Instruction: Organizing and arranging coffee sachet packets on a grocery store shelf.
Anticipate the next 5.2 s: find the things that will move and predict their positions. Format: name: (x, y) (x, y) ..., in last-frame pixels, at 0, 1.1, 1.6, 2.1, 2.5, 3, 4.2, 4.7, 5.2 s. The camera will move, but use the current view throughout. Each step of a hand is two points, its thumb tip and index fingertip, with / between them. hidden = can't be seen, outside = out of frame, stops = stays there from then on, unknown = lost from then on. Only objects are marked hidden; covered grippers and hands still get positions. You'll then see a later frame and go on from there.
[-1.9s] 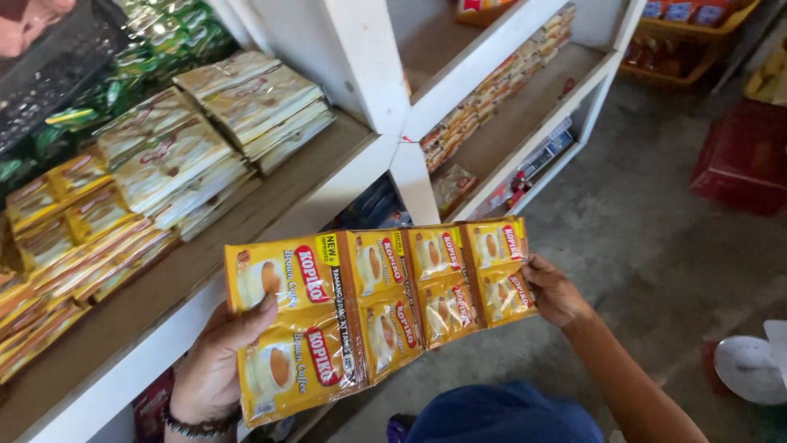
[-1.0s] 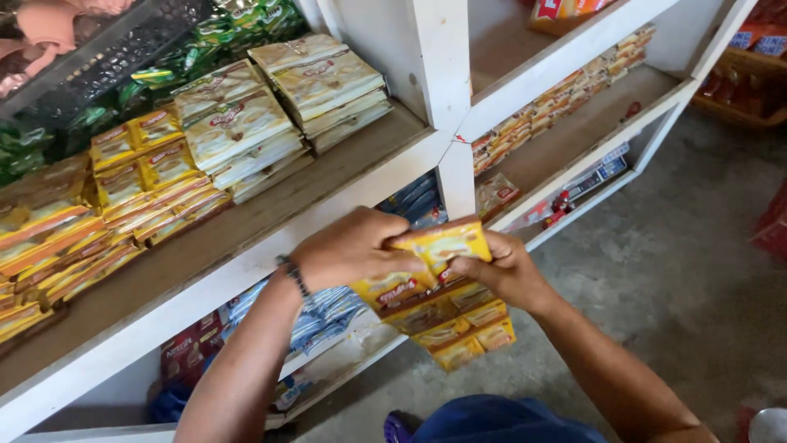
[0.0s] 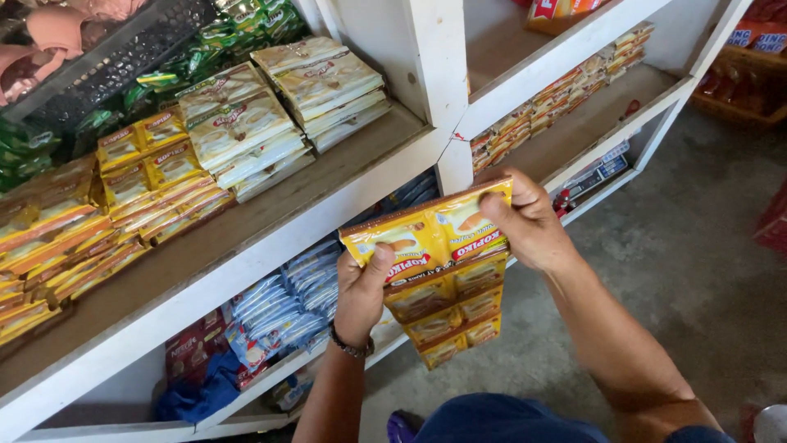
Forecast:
yellow Kopiko Brown coffee sachet strips: (437, 271) (439, 224) (428, 225) (421, 229) (425, 225) (431, 224) (435, 208) (426, 217) (429, 236)
left hand: (381, 246)/(397, 243) (401, 253)/(417, 249) (412, 272)/(418, 256) (411, 280)/(416, 261) (423, 296)/(429, 278) (438, 301)/(443, 309) (438, 336)/(439, 302) (423, 306)/(424, 278) (417, 282)/(429, 276)
right hand: (488, 200)/(473, 203) (480, 160)/(467, 149) (463, 171)/(454, 160) (453, 169)/(442, 159) (454, 163)/(443, 152) (459, 142)/(454, 143) (466, 129)/(455, 112) (461, 148)/(454, 142) (463, 163)/(451, 149)

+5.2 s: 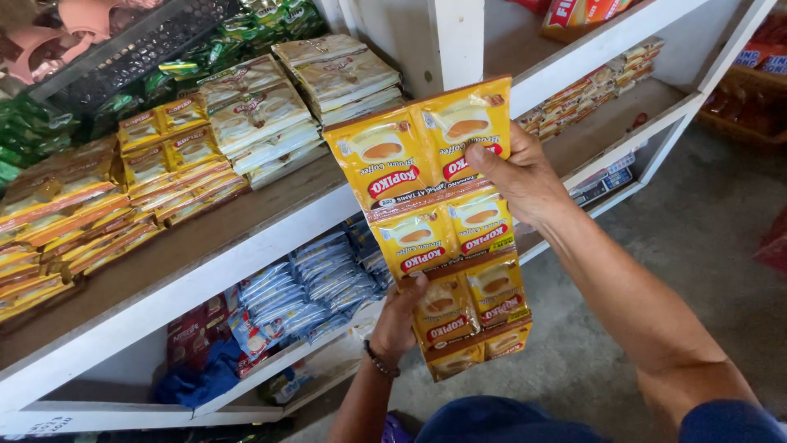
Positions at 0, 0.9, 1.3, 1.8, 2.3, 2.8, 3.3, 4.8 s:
yellow Kopiko Brown coffee sachet strips: (440, 228) (458, 256) (447, 262) (439, 263) (448, 248) (444, 231) (439, 236) (395, 237)
left hand: (426, 274)/(437, 269) (430, 306)/(429, 279) (391, 282)/(390, 271) (379, 266)/(403, 256) (384, 249)/(411, 240) (404, 240)/(412, 227) (398, 246)/(405, 231) (323, 245)/(352, 219)
right hand: (478, 157)/(467, 143) (580, 191)/(549, 115) (475, 244)/(469, 218) (479, 263)/(469, 228) (487, 230)/(482, 195) (474, 206)/(485, 156) (478, 223)/(471, 181) (458, 227)/(471, 168)

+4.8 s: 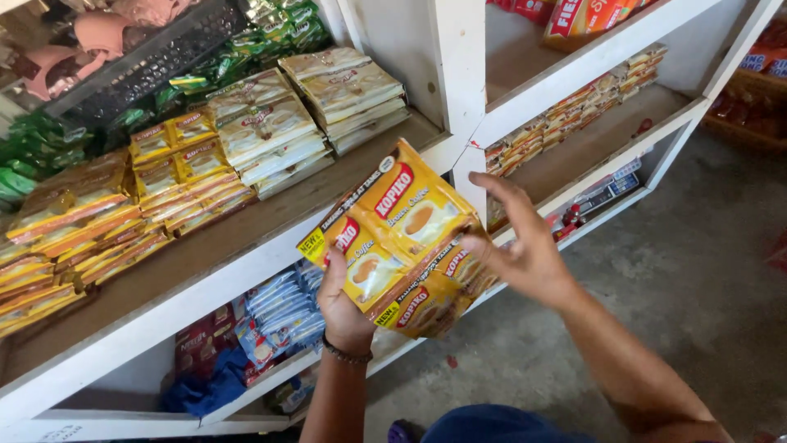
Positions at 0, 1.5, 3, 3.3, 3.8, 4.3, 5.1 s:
yellow Kopiko Brown coffee sachet strips: (400, 246) (448, 257) (425, 291) (403, 295) (315, 321) (234, 342) (194, 346)
left hand: (329, 255)/(357, 228) (370, 305)/(406, 267) (392, 313)/(402, 299) (382, 322)/(389, 307) (277, 343)/(291, 323) (210, 356)/(223, 336) (114, 349)/(149, 335)
right hand: (462, 239)/(475, 179) (478, 172)/(479, 173) (436, 271)/(443, 197) (402, 258)/(412, 221) (332, 287)/(331, 245) (243, 312)/(235, 261) (215, 278)/(227, 292)

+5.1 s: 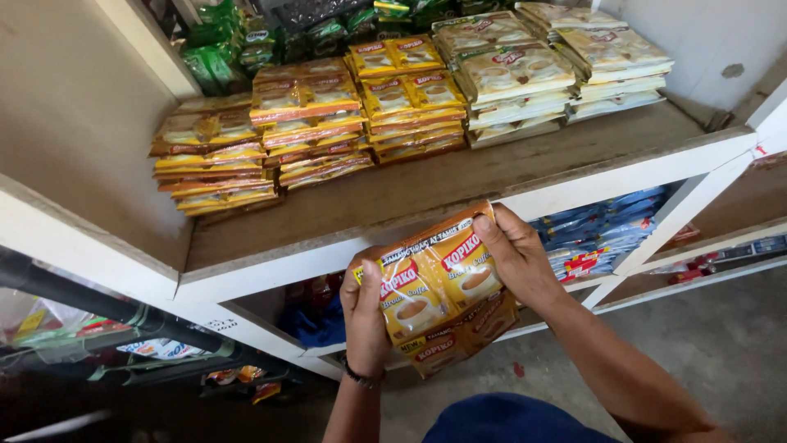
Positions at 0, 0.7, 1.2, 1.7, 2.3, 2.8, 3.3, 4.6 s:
yellow Kopiko Brown coffee sachet strips: (439, 289) (446, 269) (420, 251) (407, 240) (415, 230) (415, 223) (401, 244) (537, 348)
left hand: (363, 266)/(389, 262) (411, 279)/(412, 268) (374, 273)/(374, 253) (356, 254)/(360, 244) (412, 290)/(380, 239) (419, 301)/(384, 244) (389, 307)/(357, 254) (505, 357)/(497, 336)
right hand: (480, 223)/(478, 242) (493, 178)/(476, 186) (475, 171)/(457, 162) (454, 213)/(443, 192) (464, 200)/(453, 186) (469, 201)/(454, 185) (429, 238)/(427, 212) (591, 379)/(566, 322)

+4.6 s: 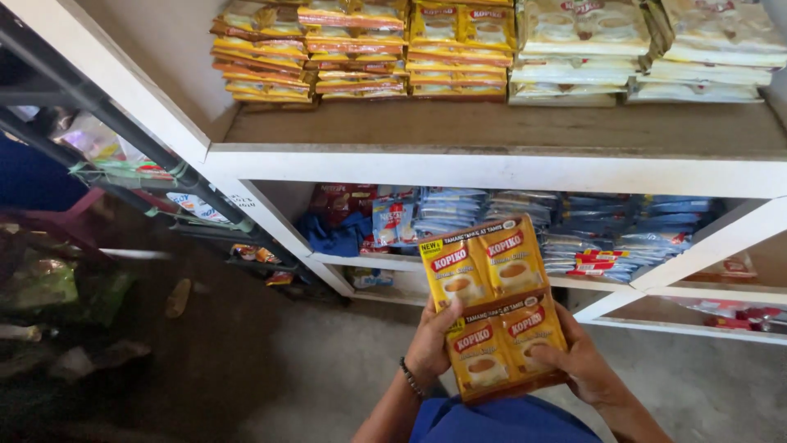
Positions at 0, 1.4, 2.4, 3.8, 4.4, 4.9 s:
yellow Kopiko Brown coffee sachet strips: (494, 310) (481, 252) (502, 275) (528, 321) stops
left hand: (458, 305)/(461, 288) (443, 271)/(457, 252) (472, 281)/(467, 252) (527, 289)/(472, 246) (483, 262)/(477, 266) (503, 326)/(502, 300)
right hand: (532, 352)/(536, 300) (500, 329)/(490, 308) (539, 311)/(535, 276) (575, 312)/(570, 287) (577, 318)/(569, 296) (551, 305)/(604, 259)

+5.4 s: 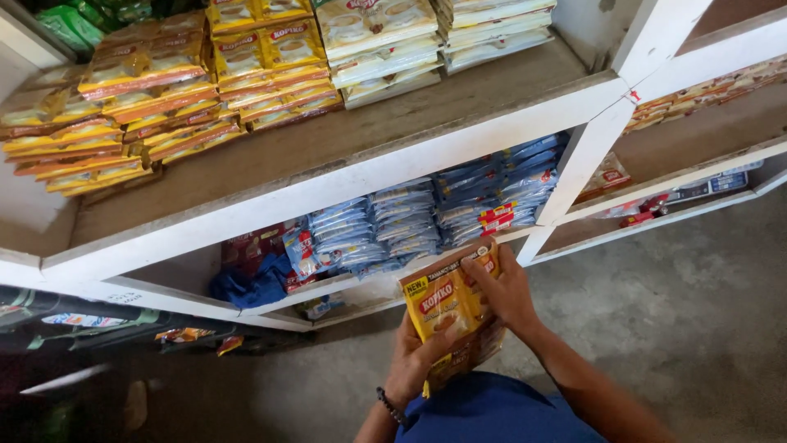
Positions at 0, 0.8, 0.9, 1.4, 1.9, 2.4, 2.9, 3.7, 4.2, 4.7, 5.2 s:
yellow Kopiko Brown coffee sachet strips: (455, 314) (416, 339) (398, 337) (310, 297) (204, 238) (139, 201) outside (45, 73) (32, 80) (40, 81) (31, 82)
left hand: (452, 337)/(443, 304) (404, 358)/(398, 326) (386, 356)/(379, 325) (270, 314)/(273, 292) (168, 282)/(172, 252) (128, 282)/(112, 239) outside outside outside (30, 79)/(24, 74) (34, 82)/(41, 91)
right hand: (469, 263)/(478, 259) (412, 272)/(412, 271) (393, 261)/(393, 267) (354, 283)/(343, 245) (246, 220)/(244, 180) (177, 178)/(178, 138) outside (75, 49)/(76, 28) (41, 108)/(33, 78) (122, 95)/(70, 31) (157, 85)/(131, 39)

